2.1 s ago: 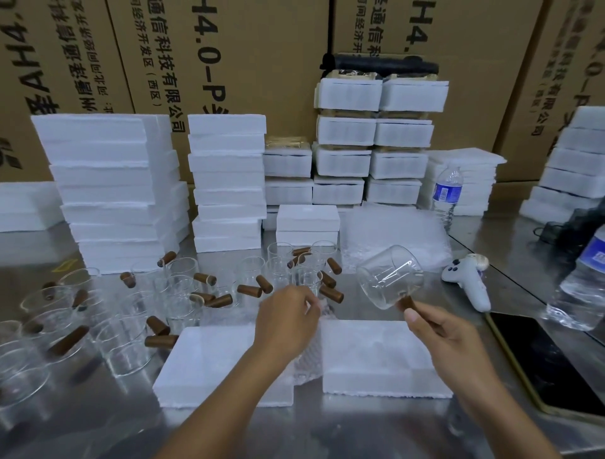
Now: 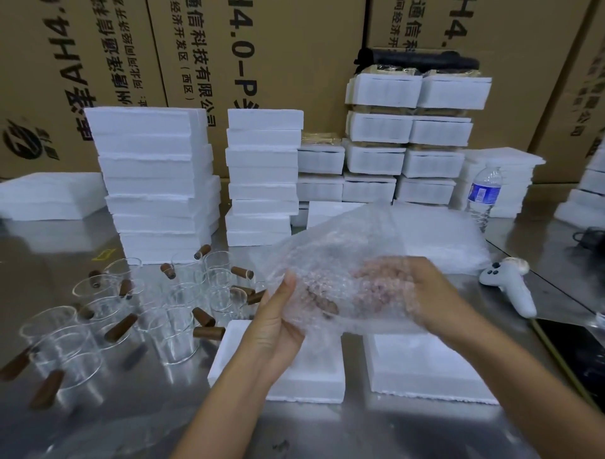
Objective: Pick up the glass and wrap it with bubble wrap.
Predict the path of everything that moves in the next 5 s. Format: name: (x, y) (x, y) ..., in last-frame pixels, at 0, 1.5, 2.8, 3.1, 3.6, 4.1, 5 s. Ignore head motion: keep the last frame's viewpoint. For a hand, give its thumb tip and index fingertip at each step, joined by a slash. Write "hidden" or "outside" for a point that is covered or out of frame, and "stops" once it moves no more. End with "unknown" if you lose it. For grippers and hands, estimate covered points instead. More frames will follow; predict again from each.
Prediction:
glass cup with wooden handle: (317, 289) (310, 291) (316, 304) (312, 310) (311, 313) (334, 307) (419, 336)
bubble wrap pouch: (336, 274) (322, 252) (328, 288) (322, 295) (314, 311) (341, 307) (420, 335)
left hand: (304, 281)/(313, 261) (301, 288)/(300, 269) (339, 321)/(329, 284) (342, 326)/(322, 302) (348, 338)/(322, 263) (356, 325)/(328, 262) (416, 346)/(394, 291)
right hand: (362, 280)/(350, 285) (332, 286)/(331, 280) (343, 270)/(327, 286) (327, 283)/(341, 273) (330, 282)/(319, 309) (387, 275)/(379, 263) (437, 328)/(433, 326)

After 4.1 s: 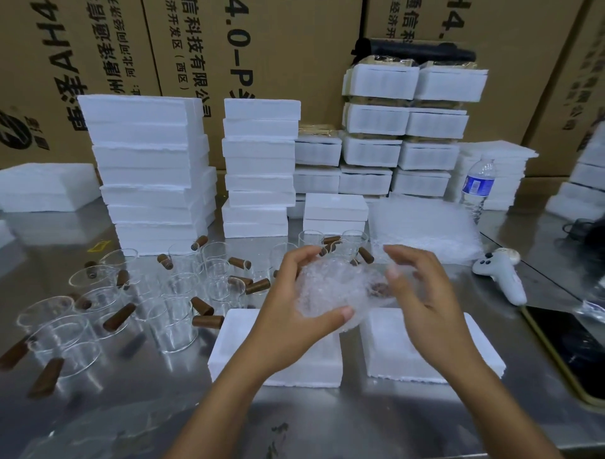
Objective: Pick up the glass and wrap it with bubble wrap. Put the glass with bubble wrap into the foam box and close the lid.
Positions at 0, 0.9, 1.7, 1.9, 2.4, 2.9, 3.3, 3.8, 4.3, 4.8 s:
glass cup with wooden handle: (334, 292) (414, 322) (400, 325) (400, 325) (400, 325) hidden hidden hidden hidden hidden
bubble wrap pouch: (340, 292) (416, 321) (402, 325) (402, 325) (402, 325) hidden hidden hidden hidden hidden
white foam box base: (431, 345) (431, 345) (431, 345) (431, 345) (361, 354) (362, 365) (362, 365) (362, 365) (362, 366) (358, 356)
white foam box lid: (276, 347) (276, 347) (277, 346) (275, 335) (278, 221) (366, 297) (362, 318) (363, 322) (364, 328) (359, 319)
left hand: (354, 310)/(327, 249) (411, 332)/(390, 279) (350, 336)/(342, 303) (342, 307)/(335, 270) (207, 223)/(212, 193) (291, 295)/(294, 264) (297, 303)/(309, 288) (309, 312)/(314, 285) (308, 320)/(317, 302) (303, 308)/(278, 274)
right hand: (384, 261)/(377, 249) (432, 315)/(428, 312) (469, 331)/(466, 321) (466, 329)/(464, 320) (393, 318)/(399, 302) (430, 285)/(416, 269) (432, 301)/(395, 311) (412, 314)/(399, 317) (409, 320)/(397, 332) (403, 331)/(393, 318)

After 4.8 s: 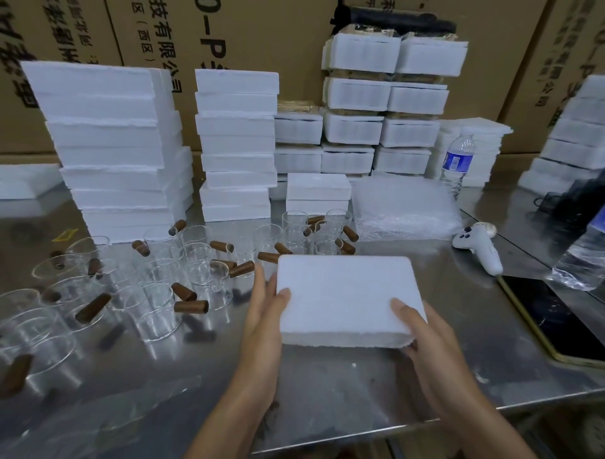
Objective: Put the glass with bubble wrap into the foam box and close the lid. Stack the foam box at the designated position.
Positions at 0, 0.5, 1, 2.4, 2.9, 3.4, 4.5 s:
white foam box base: (348, 331) (396, 202) hidden (321, 175) stops
white foam box lid: (348, 295) (393, 165) hidden (322, 157) stops
white foam box base: (237, 104) (237, 104) (237, 104) hidden hidden hidden (392, 324)
white foam box lid: (237, 81) (237, 81) (237, 81) hidden hidden hidden (344, 260)
left hand: (291, 287)/(264, 254) (328, 305)/(329, 306) unknown
right hand: (392, 305)/(380, 293) (437, 161)/(437, 162) unknown

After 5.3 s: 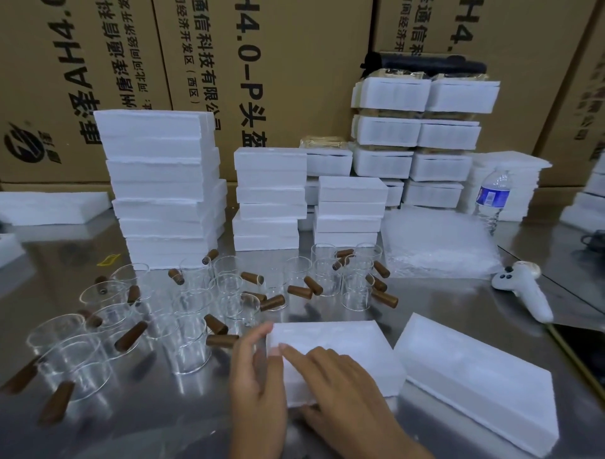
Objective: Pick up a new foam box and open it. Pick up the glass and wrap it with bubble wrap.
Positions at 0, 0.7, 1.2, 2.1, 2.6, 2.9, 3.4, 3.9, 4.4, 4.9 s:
white foam box base: (477, 380) (468, 364) (423, 354) (415, 365) stops
white foam box lid: (336, 360) (324, 365) (292, 367) (284, 366) stops
glass cup with wooden handle: (356, 290) (356, 290) (356, 290) (368, 267) (356, 282) (327, 275) (326, 277) (307, 257) (301, 276) (416, 318)
bubble wrap pouch: hidden hidden hidden hidden hidden (437, 236) (436, 239) (414, 291) (380, 360) (380, 360)
left hand: (274, 344)/(276, 323) (355, 414)/(356, 396) (317, 434)/(324, 401) (340, 329)/(325, 286) (351, 274)/(362, 268) (314, 266)/(324, 259) (319, 267)/(325, 256) (298, 243)/(311, 236) (301, 269)/(306, 255) (435, 315)/(422, 290)
right hand: (295, 418)/(276, 346) (407, 353)/(397, 355) (366, 352)/(360, 356) (405, 267)/(399, 282) (405, 268)/(391, 277) (399, 260)/(395, 260) (403, 256)/(408, 263) (360, 286)/(363, 291) (364, 323)/(370, 289) (442, 341)/(428, 337)

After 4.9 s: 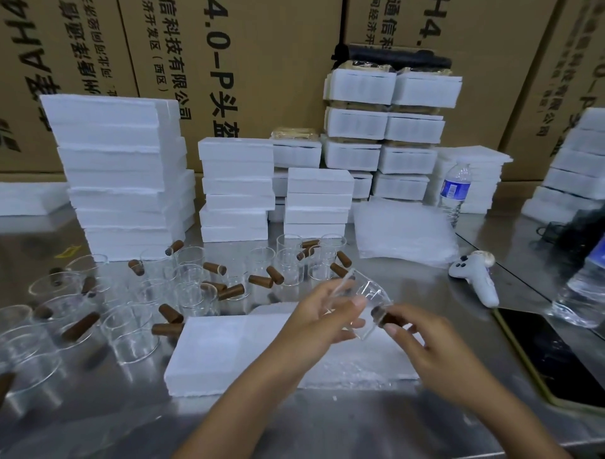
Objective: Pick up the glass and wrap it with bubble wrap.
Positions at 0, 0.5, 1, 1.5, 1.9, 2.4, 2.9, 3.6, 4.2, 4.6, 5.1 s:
glass cup with wooden handle: (357, 303) (411, 291) (419, 284) (389, 287) (345, 288) (316, 258) (320, 246) (285, 273) (262, 283) (253, 287) (275, 288)
bubble wrap pouch: (331, 345) (337, 343) (337, 339) (336, 314) (304, 298) (303, 261) (346, 275) (324, 272) (290, 255) (276, 243) (294, 251)
left hand: (364, 297)/(361, 276) (356, 306)/(351, 299) (352, 292)/(354, 297) (322, 265)/(326, 268) (337, 267)/(339, 273) (325, 256)/(316, 235) (302, 239)/(302, 226) (278, 257)/(292, 246) (253, 272)/(277, 254) (257, 276)/(269, 256) (279, 277)/(273, 256)
right hand: (382, 324)/(368, 320) (428, 331)/(427, 316) (434, 322)/(430, 310) (426, 316)/(414, 304) (360, 300)/(359, 310) (320, 294)/(319, 282) (335, 290)/(327, 287) (385, 257)/(358, 270) (341, 244)/(340, 254) (330, 204)/(339, 183) (319, 287)/(315, 276)

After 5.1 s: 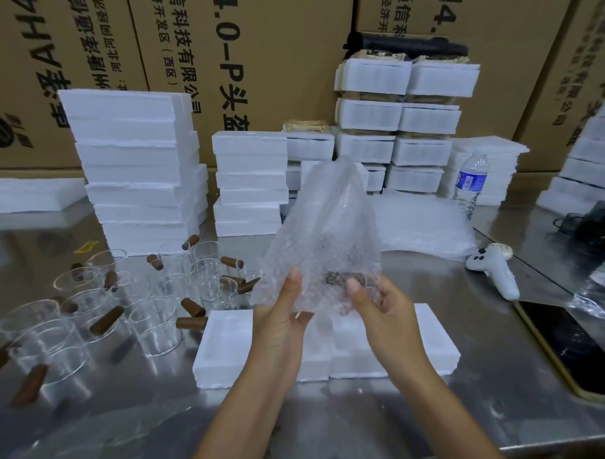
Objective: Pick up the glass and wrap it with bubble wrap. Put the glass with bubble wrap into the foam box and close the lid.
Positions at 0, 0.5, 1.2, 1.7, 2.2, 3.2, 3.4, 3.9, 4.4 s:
glass cup with wooden handle: (304, 282) (322, 290) (323, 294) (323, 294) (318, 295) (340, 293) (360, 298) (366, 322) (363, 321)
bubble wrap pouch: (323, 244) (343, 257) (336, 277) (331, 277) (319, 292) (344, 293) (365, 298) (369, 321) (367, 320)
left hand: (311, 271)/(298, 250) (335, 291)/(326, 267) (348, 301)/(338, 270) (355, 322)/(323, 253) (351, 316)/(330, 253) (357, 307)/(327, 249) (375, 303)/(349, 257) (360, 289)/(365, 279) (337, 365)/(334, 334)
right hand: (348, 280)/(341, 269) (364, 264)/(354, 277) (361, 270)/(338, 284) (336, 268)/(351, 249) (326, 282)/(329, 314) (388, 285)/(376, 281) (401, 286)/(391, 292) (386, 306)/(387, 307) (430, 317)/(439, 298)

